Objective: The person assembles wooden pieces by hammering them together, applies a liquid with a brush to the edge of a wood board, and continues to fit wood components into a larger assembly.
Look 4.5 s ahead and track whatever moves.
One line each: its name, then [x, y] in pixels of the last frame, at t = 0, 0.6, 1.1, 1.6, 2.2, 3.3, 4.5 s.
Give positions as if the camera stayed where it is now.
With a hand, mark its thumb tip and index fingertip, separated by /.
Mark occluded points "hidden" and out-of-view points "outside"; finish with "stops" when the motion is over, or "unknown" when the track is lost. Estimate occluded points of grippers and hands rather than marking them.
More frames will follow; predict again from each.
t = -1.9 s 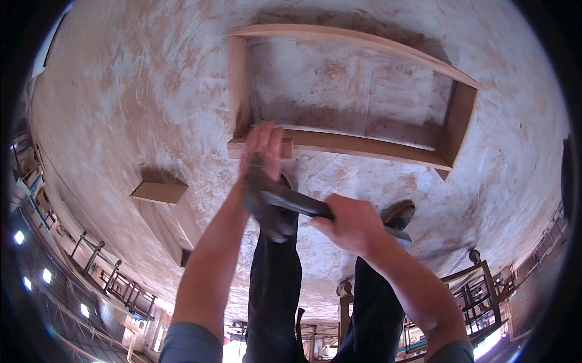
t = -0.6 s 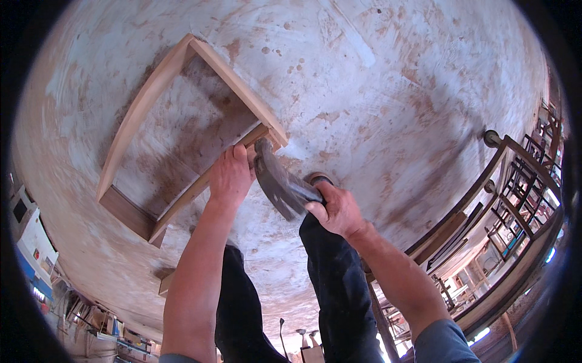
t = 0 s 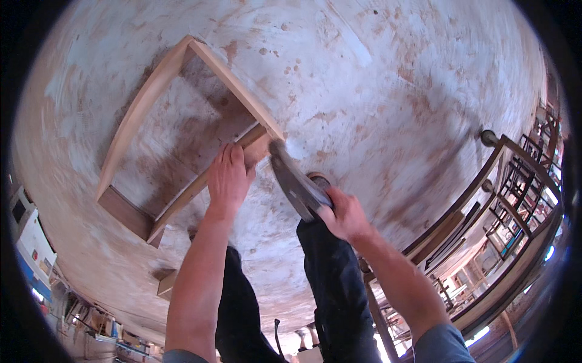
claw hammer with black handle: [306, 191] [362, 227] [363, 239] [362, 235] [361, 230] [346, 215] [368, 301]
curved wooden drawer frame: [186, 141] [186, 141] [165, 141] [124, 99] [114, 106] [88, 167] [88, 176]
small reddish wood block: [252, 151] [268, 227] stops
left hand: [249, 164]/[239, 148] [231, 206]/[213, 190] [132, 196]/[127, 191] [75, 131]/[80, 137] [73, 124]/[75, 122] [107, 192]/[88, 174] [224, 340]/[211, 326]
right hand: [312, 206]/[323, 198] [357, 233]/[363, 236] [358, 243]/[363, 249] [358, 236]/[361, 247] [357, 227]/[363, 236] [344, 217]/[353, 227] [356, 307]/[363, 305]

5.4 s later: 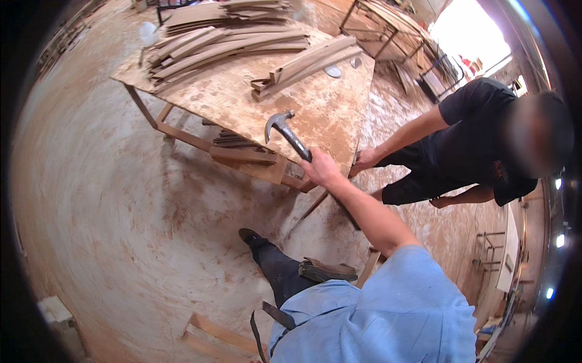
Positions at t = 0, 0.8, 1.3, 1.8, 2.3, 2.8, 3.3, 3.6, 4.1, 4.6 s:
claw hammer with black handle: [300, 147] [321, 129] [321, 129] [321, 129] [321, 129] [321, 129] [321, 129] [321, 129] hidden hidden
metal chisel: hidden hidden [141, 57] [141, 57] [141, 57] [158, 116] [189, 185] [186, 252] [185, 279] [189, 294]
left hand: [253, 342]/[250, 341] [212, 330]/[205, 323] [259, 351]/[253, 350] [224, 272]/[214, 267] [133, 90]/[129, 94] [132, 76]/[131, 79] [155, 203]/[169, 201] [160, 268]/[173, 272] [184, 306]/[187, 302] [195, 320]/[195, 315]
right hand: [300, 161]/[311, 158] [357, 218]/[360, 221] [338, 247]/[338, 249] [328, 209]/[333, 216] [321, 208]/[319, 213] [241, 254]/[235, 264] [168, 197]/[162, 193] [175, 271]/[172, 260] [159, 321]/[159, 317] [176, 334]/[176, 334]

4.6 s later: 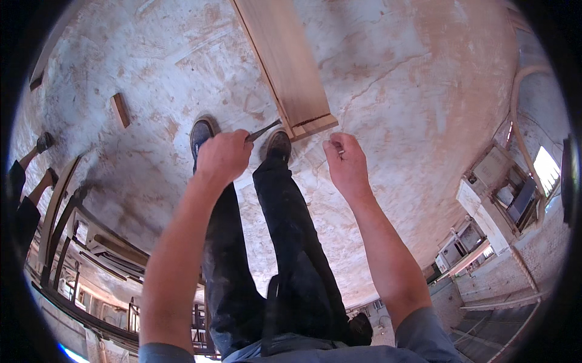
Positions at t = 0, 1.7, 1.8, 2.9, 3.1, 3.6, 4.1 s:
curved wooden drawer frame: [284, 59] [284, 59] [284, 59] outside stops
metal chisel: [257, 133] [186, 9] [189, 2] outside outside outside outside
left hand: [247, 143]/[241, 144] [164, 1]/[175, 9] outside/[180, 1] outside outside outside outside
right hand: [326, 143]/[332, 135] [268, 70]/[280, 61] [261, 58]/[274, 47] [226, 22]/[251, 5] stops

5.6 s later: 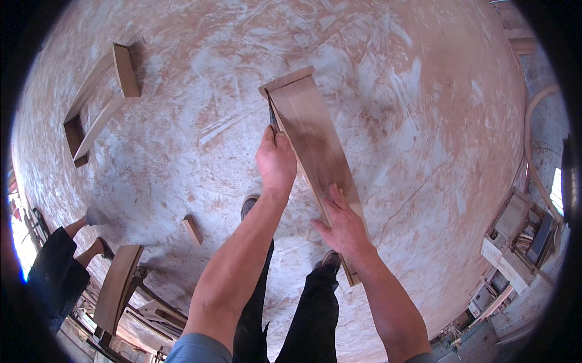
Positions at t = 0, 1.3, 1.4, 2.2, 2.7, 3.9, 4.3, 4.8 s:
claw hammer with black handle: hidden [123, 360] [123, 360] [123, 360] [123, 360] [118, 351] [119, 350] [120, 346]
metal chisel: [273, 118] outside outside outside outside outside stops
wide thin wooden panel: [116, 288] [116, 288] [116, 288] [116, 288] [116, 288] [115, 289] [107, 284] [104, 278]
left hand: [279, 134]/[282, 132] outside outside outside outside [133, 361]/[128, 359] stops
right hand: [314, 222]/[326, 198] [464, 220]/[459, 205] [477, 234]/[474, 213] outside outside [117, 319]/[116, 310] [104, 311]/[105, 304] [101, 302]/[101, 296]

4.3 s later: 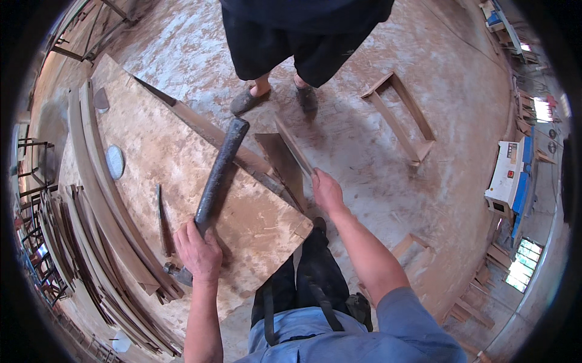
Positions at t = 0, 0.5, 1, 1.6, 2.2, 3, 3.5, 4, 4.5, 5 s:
claw hammer with black handle: [210, 195] [202, 186] [204, 223] stops
wide thin wooden panel: [295, 150] [307, 146] [391, 198] [413, 268] [334, 299] [296, 334] [293, 343] outside [294, 355] [294, 343]
left hand: [207, 231]/[190, 217] [200, 227]/[182, 214] [289, 250]/[277, 232] [373, 271]/[379, 244] [326, 326]/[320, 322] outside outside outside outside outside
right hand: [312, 176]/[315, 172] [323, 170]/[329, 170] [421, 233]/[420, 224] [449, 288]/[449, 279] [484, 181]/[480, 181] [447, 233]/[437, 236] [365, 291]/[363, 291] [401, 284]/[398, 255] [355, 290]/[346, 272] [342, 353]/[329, 351]

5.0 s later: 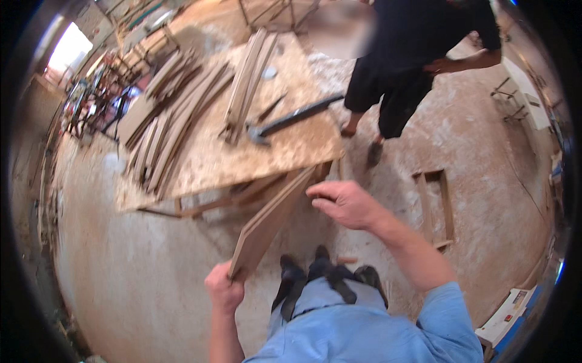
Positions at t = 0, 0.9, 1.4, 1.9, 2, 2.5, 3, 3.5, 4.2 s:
wide thin wooden panel: [270, 222] [222, 253] [149, 310] [144, 317] [136, 319] [94, 284] [75, 232] [68, 192] [90, 115]
left hand: [242, 274]/[238, 267] [187, 287]/[182, 275] [142, 339]/[137, 332] [147, 341]/[144, 342] [140, 335]/[136, 335] [102, 310]/[98, 305] [79, 251]/[83, 246] [67, 192]/[66, 190] [79, 108]/[79, 106]
right hand: [319, 206]/[313, 194] [282, 263]/[273, 256] [183, 304]/[182, 297] [138, 279]/[145, 296] [132, 277]/[139, 294] [90, 264]/[96, 268] [71, 229]/[74, 227] [81, 176]/[83, 171] [133, 110]/[136, 112]

